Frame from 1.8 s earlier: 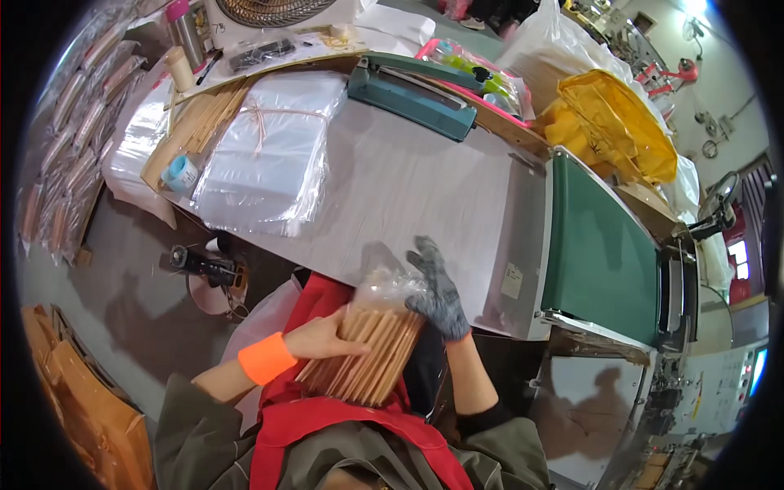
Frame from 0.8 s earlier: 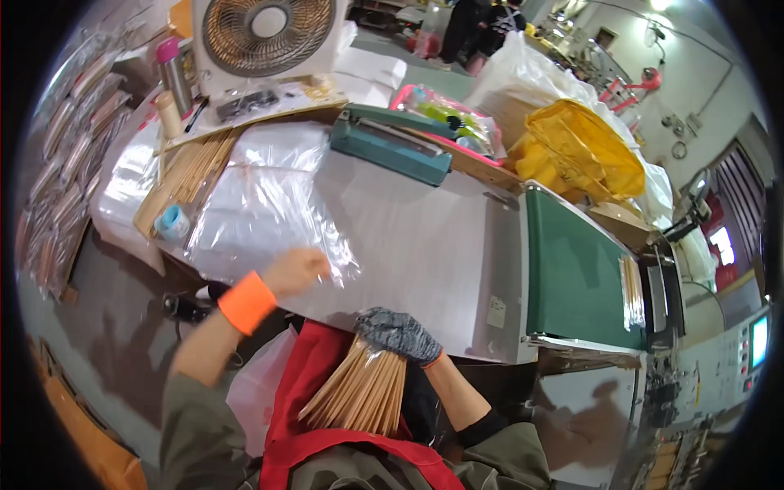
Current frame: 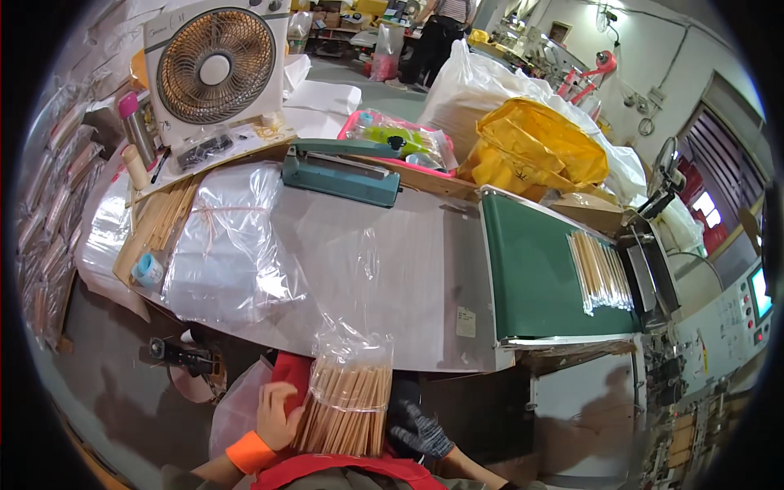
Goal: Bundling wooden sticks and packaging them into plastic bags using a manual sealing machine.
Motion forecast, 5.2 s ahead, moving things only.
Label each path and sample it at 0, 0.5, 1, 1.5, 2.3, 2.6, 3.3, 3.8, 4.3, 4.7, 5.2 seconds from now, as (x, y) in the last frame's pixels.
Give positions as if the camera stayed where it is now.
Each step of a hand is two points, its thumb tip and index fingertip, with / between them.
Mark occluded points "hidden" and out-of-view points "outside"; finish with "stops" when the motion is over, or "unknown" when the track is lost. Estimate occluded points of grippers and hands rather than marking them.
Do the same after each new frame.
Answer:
bundle of wrapped wooden sticks: (347, 404) (329, 405) (351, 291) (350, 284) (333, 246) (333, 232) (317, 248) (332, 301) (216, 427) (230, 449) hidden
clear plastic bag: (352, 355) (329, 390) (342, 298) (344, 284) (334, 236) (333, 227) (318, 244) (330, 297) (210, 411) (230, 440) hidden
large translucent sack with red print: (239, 410) (239, 410) (239, 410) (239, 410) (239, 410) (239, 410) (243, 423) (251, 446) (262, 487) (217, 464) (245, 420)
left hand: (302, 404)/(302, 403) (295, 440)/(300, 436) (285, 287)/(290, 278) (312, 244)/(307, 238) (327, 206)/(330, 207) (304, 197)/(306, 203) (235, 421)/(217, 396) (261, 452)/(263, 456) (225, 467)/(231, 463) (182, 468)/(189, 470) (251, 478)/(249, 479)
right hand: (389, 429)/(398, 394) (369, 439)/(366, 433) (409, 306)/(396, 290) (382, 255)/(390, 226) (374, 131)/(378, 120) (386, 164)/(385, 154) (327, 231)/(342, 218) (357, 278)/(351, 273) (240, 404)/(234, 390) (244, 448)/(223, 430) (358, 427)/(355, 420)

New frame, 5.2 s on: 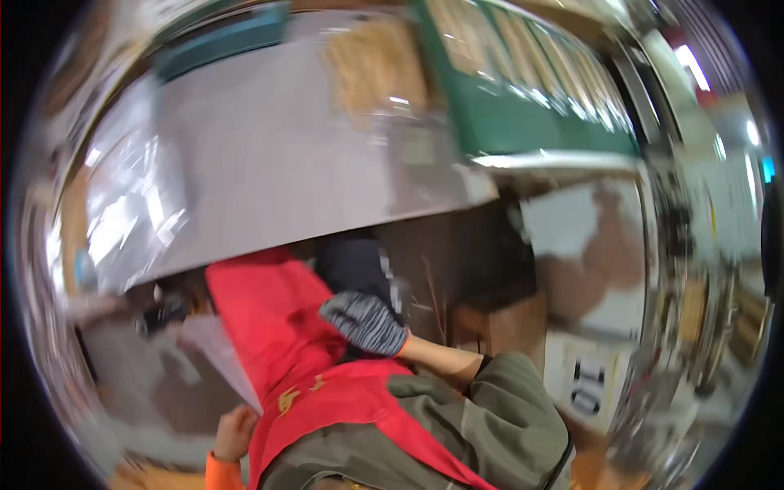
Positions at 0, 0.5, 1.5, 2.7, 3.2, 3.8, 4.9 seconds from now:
loose wooden chopsticks: hidden (420, 289) (380, 221) (326, 215) (161, 222) hidden hidden
wooden chopsticks in clear wrapper: hidden (438, 327) (478, 291) (355, 343) (341, 322) (471, 256) (504, 255)
left hand: (256, 416)/(256, 416) (235, 335)/(237, 344) (495, 245)/(493, 244) (295, 270)/(309, 279) (124, 220)/(135, 211) (458, 282)/(451, 285) (444, 256)/(480, 224)
right hand: (335, 319)/(329, 311) (412, 313)/(416, 315) (473, 290)/(466, 265) (319, 311)/(314, 302) (368, 345)/(369, 346) (447, 298)/(438, 290) (447, 255)/(460, 223)

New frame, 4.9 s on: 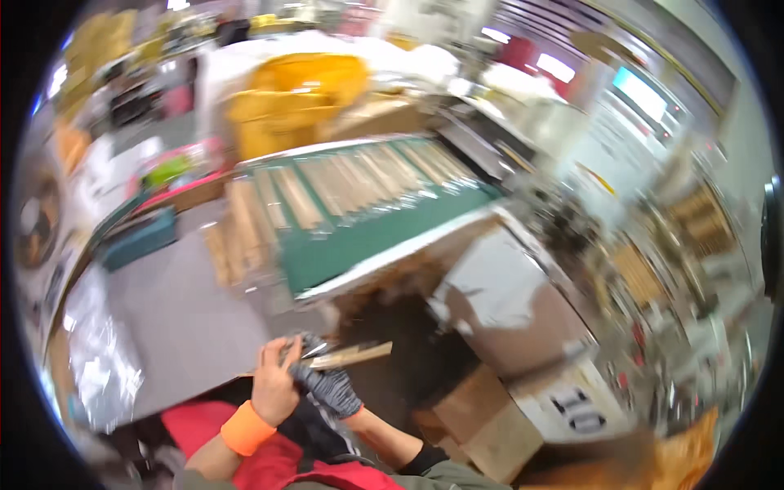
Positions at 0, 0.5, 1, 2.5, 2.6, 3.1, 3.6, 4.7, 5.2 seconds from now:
wooden chopsticks in clear wrapper: (343, 356) (280, 104) hidden hidden hidden hidden hidden hidden hidden
bundle of wrapped wooden sticks: (239, 239) (239, 239) (239, 239) (204, 282) (204, 281) (213, 282) (187, 309) (215, 440) (210, 436)
left hand: (291, 375)/(300, 342) (167, 391)/(159, 375) (174, 386)/(171, 374) (194, 326)/(173, 311) (195, 326)/(173, 310) (208, 298)/(178, 280) (169, 294)/(169, 294) (200, 406)/(185, 397) (138, 362)/(143, 365)
right hand: (296, 373)/(299, 347) (254, 100)/(250, 105) (247, 326)/(236, 298) (393, 128)/(402, 123) (408, 160)/(419, 161) (243, 226)/(250, 217) (186, 278)/(203, 270) (199, 386)/(193, 383) (198, 384)/(193, 381)

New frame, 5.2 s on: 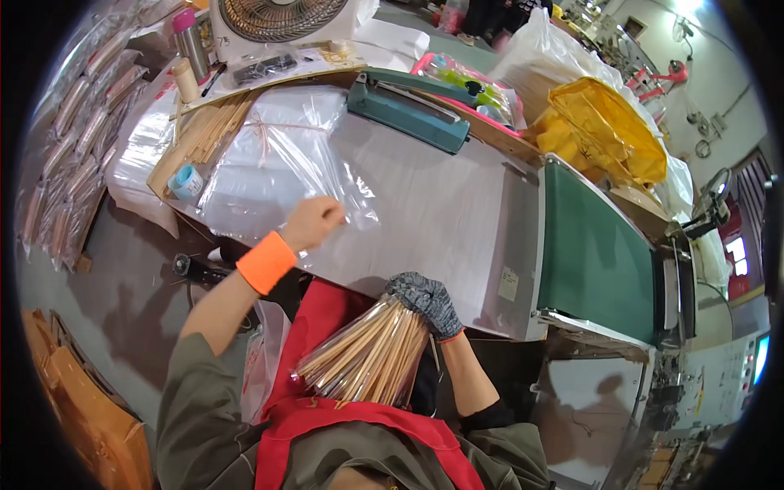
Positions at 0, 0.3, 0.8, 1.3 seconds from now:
bundle of wrapped wooden sticks: (371, 349) (359, 353) (388, 353) (369, 354)
clear plastic bag: (321, 178) (333, 230) (404, 307) (376, 332)
left hand: (338, 219)/(337, 225) (350, 277)/(354, 278) (337, 359)/(336, 352) (307, 390)/(313, 388)
right hand: (400, 296)/(391, 287) (364, 303)/(360, 281) (417, 396)/(426, 368) (390, 400)/(392, 396)

